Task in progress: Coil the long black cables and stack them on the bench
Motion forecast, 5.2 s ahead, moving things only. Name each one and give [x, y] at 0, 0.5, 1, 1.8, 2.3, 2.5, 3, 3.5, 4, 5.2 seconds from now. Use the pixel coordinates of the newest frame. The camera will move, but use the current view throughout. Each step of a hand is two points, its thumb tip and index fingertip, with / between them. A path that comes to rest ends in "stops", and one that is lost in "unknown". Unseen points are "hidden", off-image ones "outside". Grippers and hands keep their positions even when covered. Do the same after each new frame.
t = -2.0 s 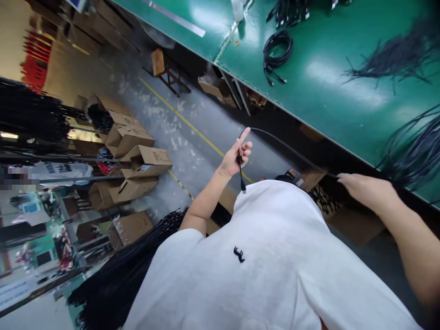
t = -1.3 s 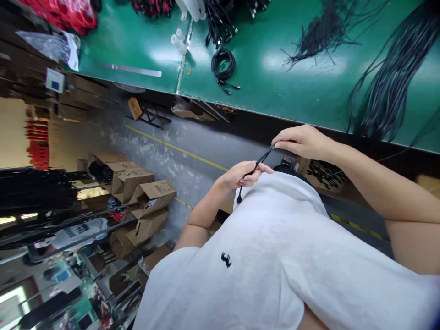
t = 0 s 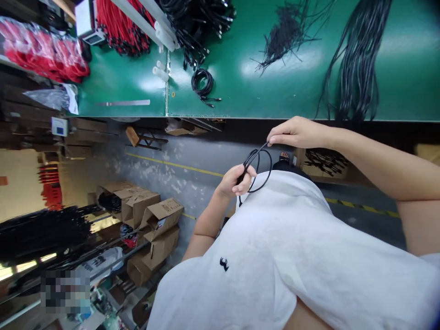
long black cable: [257, 169] [228, 161] [267, 169] [209, 157] [267, 166] [249, 162] [262, 161] [223, 157] [259, 169] [263, 168]
left hand: [246, 160]/[255, 175] [217, 151]/[228, 147] [260, 162]/[269, 173] [184, 147]/[184, 134] [260, 167]/[271, 175] [224, 152]/[234, 142] [270, 169]/[274, 175] [215, 146]/[223, 139] [241, 156]/[257, 159] [266, 181]/[269, 190]
right hand: [267, 142]/[266, 148] [305, 165]/[307, 170] [291, 140]/[291, 146] [325, 151]/[319, 155] [283, 133]/[279, 140] [305, 130]/[300, 137] [282, 155]/[281, 161] [318, 165]/[314, 166] [307, 133]/[309, 136] [301, 153]/[298, 136]

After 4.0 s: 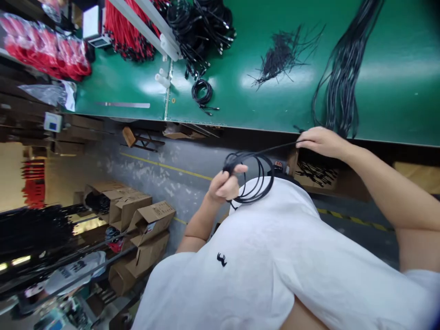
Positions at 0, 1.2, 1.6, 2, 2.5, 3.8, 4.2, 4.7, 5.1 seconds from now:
long black cable: [250, 177] [253, 176] [243, 190] [228, 155] [242, 180] [238, 147] [240, 142] [249, 120] [258, 106]
black twist tie: hidden hidden hidden hidden hidden hidden [299, 66] [309, 54] [310, 57]
left hand: [233, 164]/[248, 168] [255, 189]/[258, 198] [243, 201]/[244, 205] [224, 156]/[230, 165] [228, 164]/[232, 179] [242, 152]/[244, 158] [243, 141]/[243, 149] [244, 116]/[249, 128] [252, 100]/[257, 112]
right hand: [295, 147]/[297, 149] [289, 165]/[286, 149] [240, 181]/[236, 179] [234, 154]/[239, 163] [239, 161]/[236, 162] [296, 81]/[292, 85] [300, 69]/[302, 69] [321, 52]/[318, 56] [320, 53]/[315, 58]

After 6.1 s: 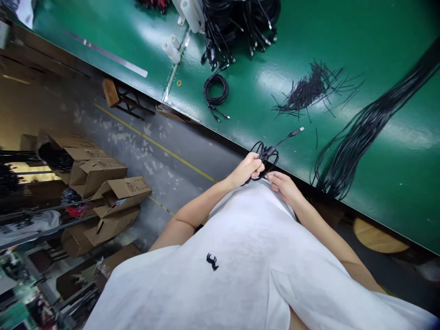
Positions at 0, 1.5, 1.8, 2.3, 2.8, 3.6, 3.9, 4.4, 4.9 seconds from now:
long black cable: [264, 158] [253, 172] [251, 146] [261, 152] [250, 148] [253, 152] [240, 132] [262, 139] [245, 135]
left hand: [266, 158]/[259, 161] [259, 164]/[273, 141] [264, 143]/[270, 122] [264, 142]/[263, 135] [259, 140]/[260, 138] [259, 141]/[264, 144] [255, 139]/[255, 139] [249, 144]/[250, 147] [240, 139]/[239, 133]
right hand: [269, 174]/[267, 179] [262, 156]/[266, 155] [268, 138]/[266, 135] [266, 141]/[265, 140] [261, 140]/[262, 140] [260, 142]/[260, 143] [253, 139]/[254, 147] [277, 133]/[269, 133] [254, 139]/[258, 140]

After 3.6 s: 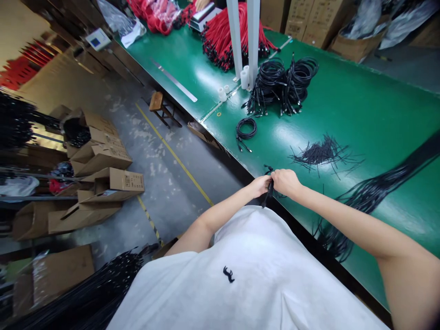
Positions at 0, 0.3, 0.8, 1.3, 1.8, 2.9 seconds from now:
long black cable: [269, 186] [263, 167] [282, 179] [265, 173] [254, 128] [249, 131]
left hand: [274, 179]/[277, 182] [271, 175]/[271, 175] [270, 178]/[269, 181] [256, 171]/[256, 166] [245, 131]/[244, 127] [254, 203]/[257, 201]
right hand: [275, 180]/[274, 181] [269, 175]/[268, 182] [295, 177]/[286, 175] [269, 175]/[272, 178] [270, 142]/[272, 142] [298, 229]/[296, 231]

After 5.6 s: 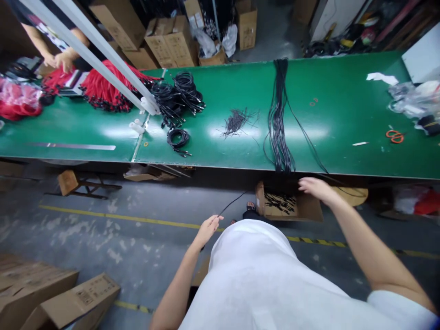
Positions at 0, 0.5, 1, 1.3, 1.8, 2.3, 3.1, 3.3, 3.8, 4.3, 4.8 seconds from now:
long black cable: [241, 195] [228, 192] [229, 207] [201, 209] [192, 212] [226, 214] [224, 218] [206, 212] [235, 215] [216, 211] [215, 210]
left hand: [223, 216]/[224, 219] [198, 203]/[203, 198] [213, 201]/[222, 202] [180, 201]/[186, 190] [167, 210]/[174, 199] [236, 218]/[241, 221] [213, 208]/[227, 202] [186, 208]/[195, 196] [242, 219]/[250, 224] [201, 204]/[208, 197] [232, 212]/[238, 210]
right hand: [283, 183]/[282, 179] [266, 210]/[270, 215] [250, 179]/[250, 184] [267, 210]/[268, 211] [287, 178]/[286, 172] [242, 205]/[245, 207] [247, 191]/[243, 192] [265, 186]/[263, 190] [246, 206]/[250, 208] [258, 177]/[257, 180] [246, 229]/[248, 229]

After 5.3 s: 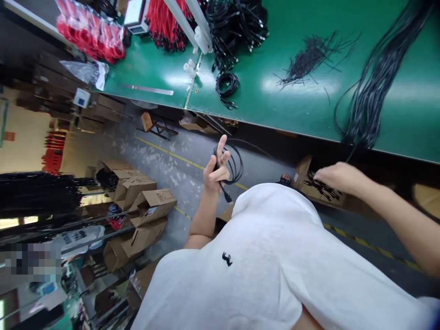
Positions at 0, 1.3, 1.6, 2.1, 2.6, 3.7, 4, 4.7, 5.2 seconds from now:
long black cable: [230, 165] [265, 180] [238, 165] [259, 172] [256, 184] [246, 152] [248, 151] [263, 135] [269, 108]
black twist tie: [327, 95] [327, 95] [327, 95] [327, 95] [327, 95] [327, 95] [327, 95] [328, 100] [288, 117]
left hand: [215, 150]/[220, 139] [250, 178]/[264, 183] [214, 152]/[222, 142] [273, 183]/[276, 188] [256, 190]/[256, 197] [232, 146]/[235, 157] [244, 140]/[241, 151] [260, 126]/[257, 140] [264, 106]/[266, 119]
right hand: [316, 175]/[318, 181] [304, 155]/[307, 163] [322, 166]/[323, 171] [277, 175]/[283, 176] [257, 181]/[259, 178] [254, 144]/[255, 138] [252, 144]/[242, 135] [325, 103]/[329, 105] [294, 121]/[292, 123]

